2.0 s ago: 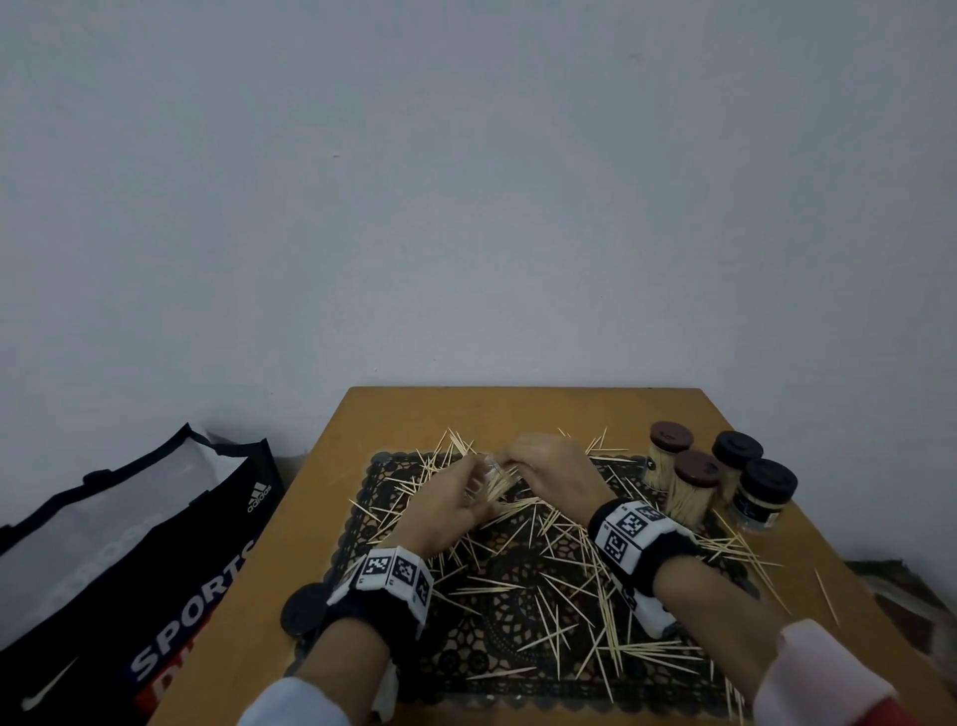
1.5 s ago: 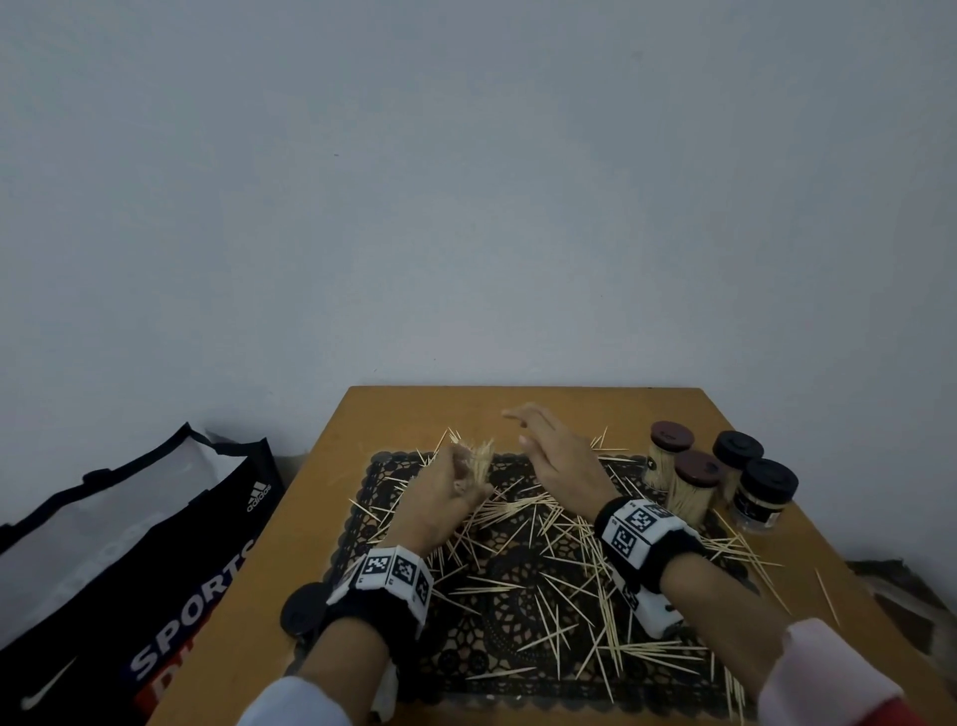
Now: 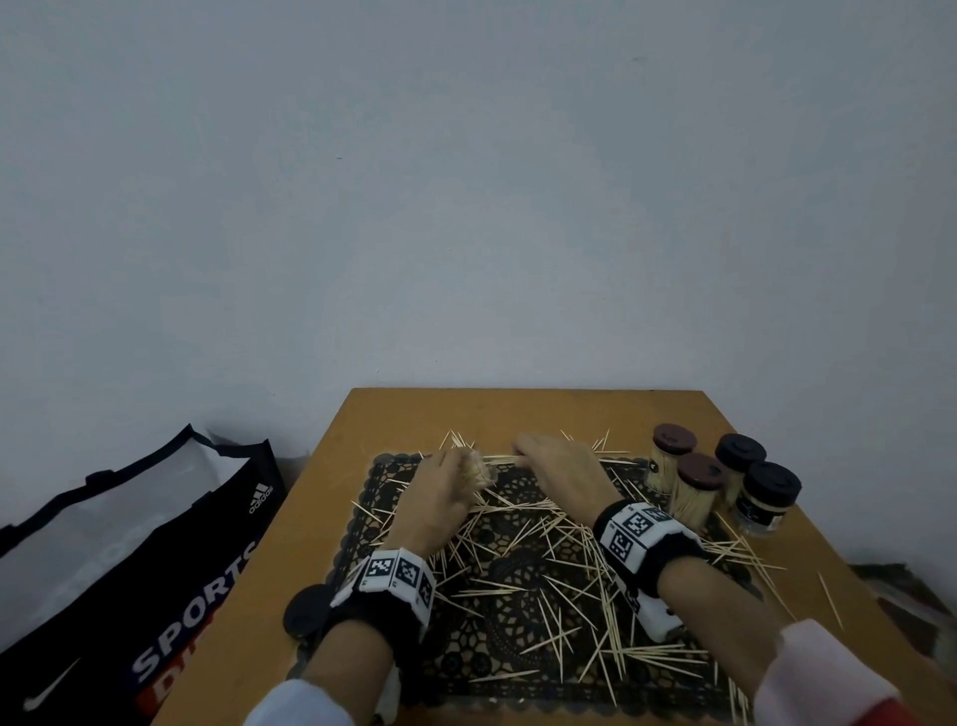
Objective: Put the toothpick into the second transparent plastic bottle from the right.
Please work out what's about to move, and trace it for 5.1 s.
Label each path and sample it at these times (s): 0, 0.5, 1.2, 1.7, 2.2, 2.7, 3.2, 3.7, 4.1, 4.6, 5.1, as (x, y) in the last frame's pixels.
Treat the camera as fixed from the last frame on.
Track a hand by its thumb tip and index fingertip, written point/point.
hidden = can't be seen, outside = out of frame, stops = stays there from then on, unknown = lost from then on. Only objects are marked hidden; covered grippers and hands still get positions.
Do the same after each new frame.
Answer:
open transparent plastic bottle: (470, 476) (478, 480) (483, 478) (488, 483) (491, 485) (488, 485) (490, 483) (492, 487) stops
bunch of toothpicks: hidden hidden hidden hidden hidden hidden (579, 535) (577, 538) (586, 540) (565, 527) (557, 518)
left hand: (475, 491)/(471, 451) (494, 505)/(488, 469) (494, 498)/(482, 461) (500, 502)/(488, 465) (505, 505)/(490, 474) (513, 511)/(499, 470) (509, 511)/(495, 464) (509, 516)/(494, 468) stops
right hand: (518, 466)/(518, 466) (492, 471)/(489, 460) (514, 467)/(492, 454) (520, 465)/(485, 431) (525, 465)/(477, 428) (489, 454)/(463, 414) (541, 509)/(540, 474) (592, 586)/(561, 520) (605, 567)/(571, 529) (579, 528)/(572, 517) (581, 515)/(584, 515)

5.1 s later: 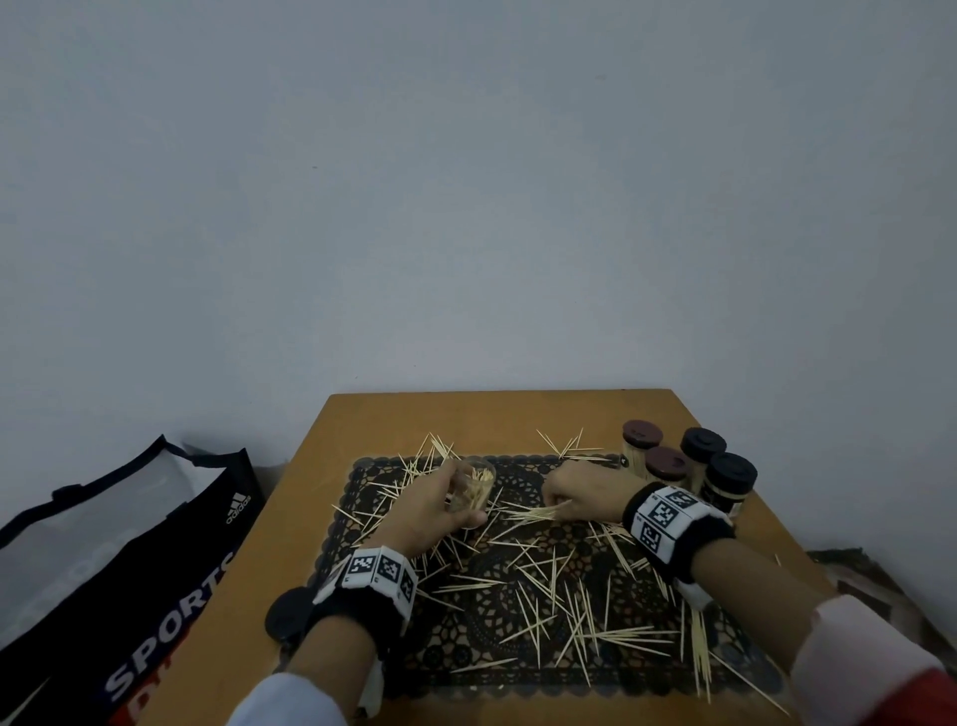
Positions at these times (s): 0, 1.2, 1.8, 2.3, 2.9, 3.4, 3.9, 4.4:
bunch of toothpicks: (534, 513) (491, 473) (482, 472) (479, 459) hidden hidden hidden hidden
left hand: (489, 516)/(472, 468) (490, 505)/(478, 465) (495, 506)/(480, 468) (493, 494)/(475, 457) (480, 498)/(460, 434) (485, 504)/(477, 453) (476, 493)/(460, 456) (477, 496)/(460, 462)
right hand: (556, 509)/(559, 509) (509, 471)/(484, 450) (480, 449)/(473, 448) (472, 434)/(467, 433) (507, 489)/(489, 449) (509, 501)/(489, 458) (518, 537)/(522, 483) (518, 518)/(516, 504)

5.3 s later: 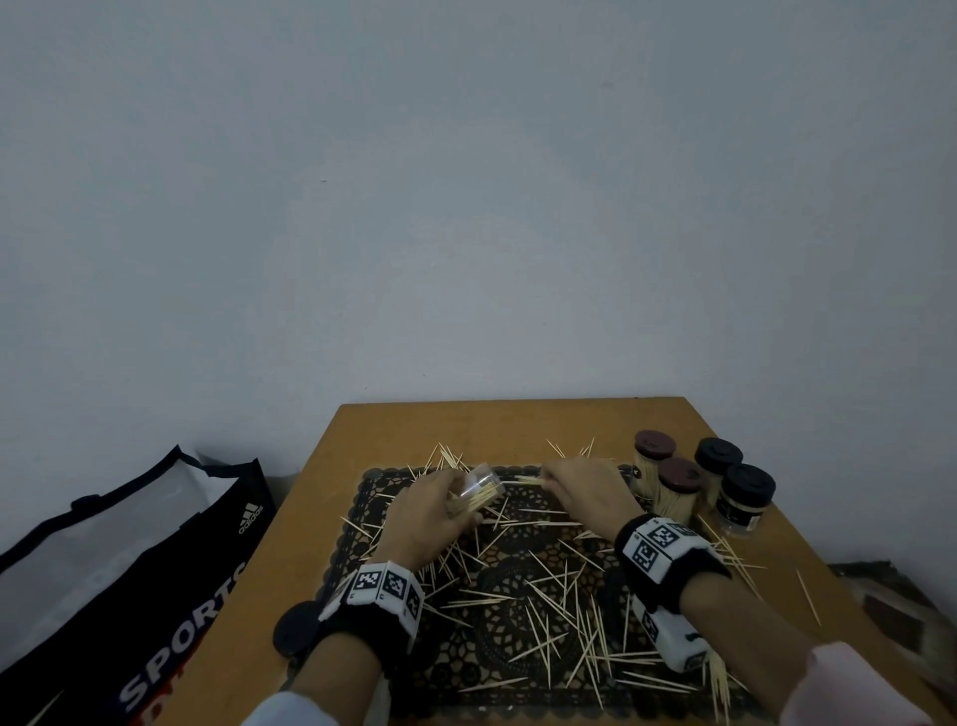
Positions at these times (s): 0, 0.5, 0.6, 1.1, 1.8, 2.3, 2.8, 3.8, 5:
open transparent plastic bottle: (476, 491) (496, 499) (497, 500) (487, 482) (365, 458) (374, 462) (378, 459) (385, 464) (408, 478)
bunch of toothpicks: (525, 481) (503, 502) (501, 505) hidden hidden hidden hidden hidden hidden
bunch of toothpicks: hidden hidden hidden hidden (420, 523) (420, 523) (412, 535) (429, 534) (437, 532)
left hand: (484, 511)/(468, 476) (500, 527)/(490, 488) (501, 527)/(491, 488) (499, 506)/(480, 482) (383, 471)/(357, 461) (391, 475)/(364, 464) (392, 477)/(365, 461) (400, 480)/(373, 458) (419, 502)/(400, 474)
right hand: (539, 472)/(544, 476) (518, 486)/(514, 487) (515, 481)/(505, 482) (488, 441)/(483, 438) (410, 474)/(448, 459) (421, 477)/(418, 480) (394, 568)/(403, 502) (434, 562)/(419, 499) (459, 528)/(457, 516)

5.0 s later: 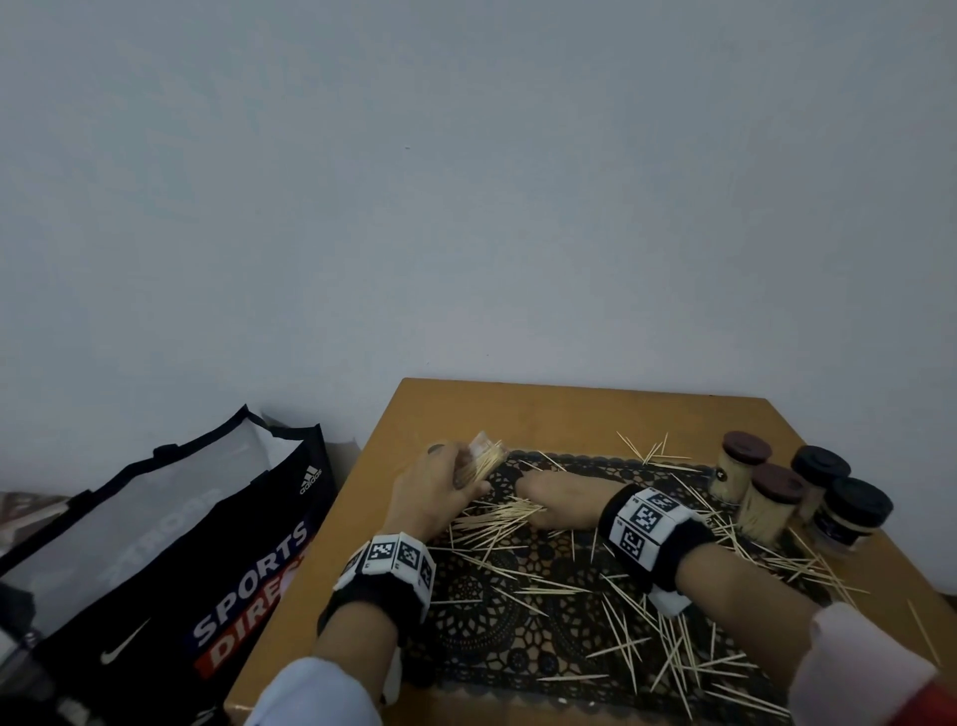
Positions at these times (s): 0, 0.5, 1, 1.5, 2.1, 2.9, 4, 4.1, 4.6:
open transparent plastic bottle: (478, 458) (478, 459) (458, 435) (489, 461) (489, 454) (492, 463) (473, 452) stops
bunch of toothpicks: (507, 515) (505, 513) (516, 474) (551, 394) (513, 408) (504, 452) hidden hidden hidden
left hand: (490, 483)/(470, 453) (491, 484)/(469, 453) (473, 451)/(447, 432) (499, 485)/(482, 456) (506, 472)/(484, 451) (509, 481)/(490, 448) (479, 472)/(464, 435) (471, 466)/(452, 433) (475, 471)/(454, 438)
right hand: (529, 513)/(526, 501) (532, 501)/(529, 500) (525, 485)/(530, 487) (535, 387)/(525, 389) (505, 398)/(491, 402) (515, 405)/(492, 396) (512, 434)/(513, 436) (518, 451)/(535, 457) (467, 536)/(499, 483)

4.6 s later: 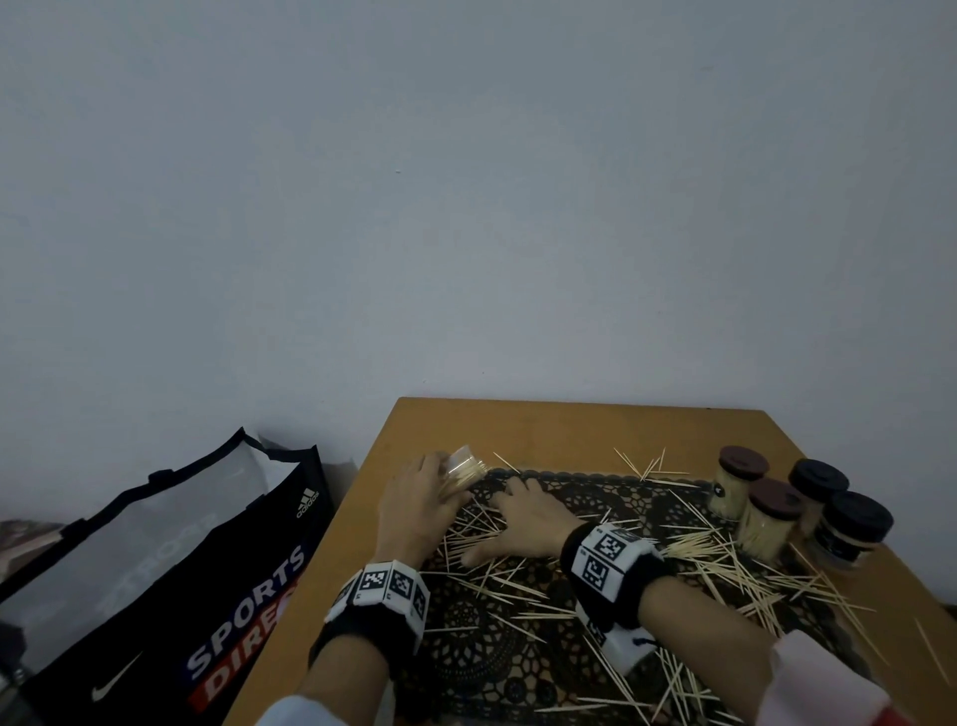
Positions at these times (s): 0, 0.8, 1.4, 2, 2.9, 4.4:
open transparent plastic bottle: (461, 470) (461, 471) (462, 476) (442, 477) (478, 490) (449, 470)
bunch of toothpicks: (477, 536) (469, 548) (475, 539) (486, 479) (486, 484) (455, 454)
left hand: (470, 492)/(449, 458) (471, 493)/(451, 458) (470, 498)/(451, 464) (446, 496)/(432, 464) (492, 514)/(476, 475) (475, 475)/(445, 463)
right hand: (463, 560)/(495, 503) (478, 565)/(477, 534) (494, 531)/(500, 532) (516, 469)/(507, 482) (507, 476)/(479, 450) (492, 558)/(491, 521)

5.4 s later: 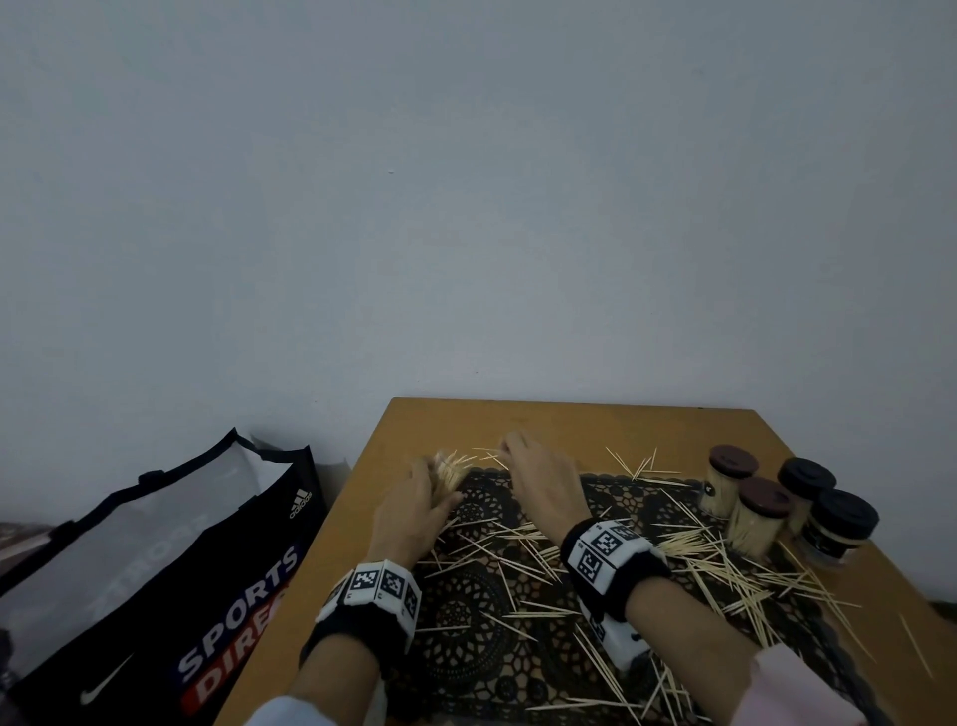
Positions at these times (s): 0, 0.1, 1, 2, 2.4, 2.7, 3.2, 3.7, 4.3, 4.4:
open transparent plastic bottle: (444, 477) (450, 479) (473, 489) (430, 444) (454, 469) (454, 471) (459, 478) (475, 493) stops
bunch of toothpicks: hidden hidden hidden (509, 559) (509, 559) (516, 553) (527, 551) (519, 492) (499, 480) (494, 481)
left hand: (462, 490)/(438, 466) (468, 495)/(445, 467) (493, 506)/(471, 482) (460, 453)/(430, 437) (482, 481)/(452, 457) (485, 483)/(453, 460) (484, 488)/(456, 467) (484, 515)/(471, 477) (496, 519)/(476, 485) (497, 516)/(477, 484)
right hand: (504, 455)/(500, 457) (499, 460)/(493, 459) (505, 461)/(473, 430) (473, 546)/(505, 506) (506, 589)/(515, 529) (523, 568)/(511, 540) (540, 539)/(541, 539) (528, 498)/(527, 501) (508, 469)/(506, 474) (507, 473)/(506, 473)

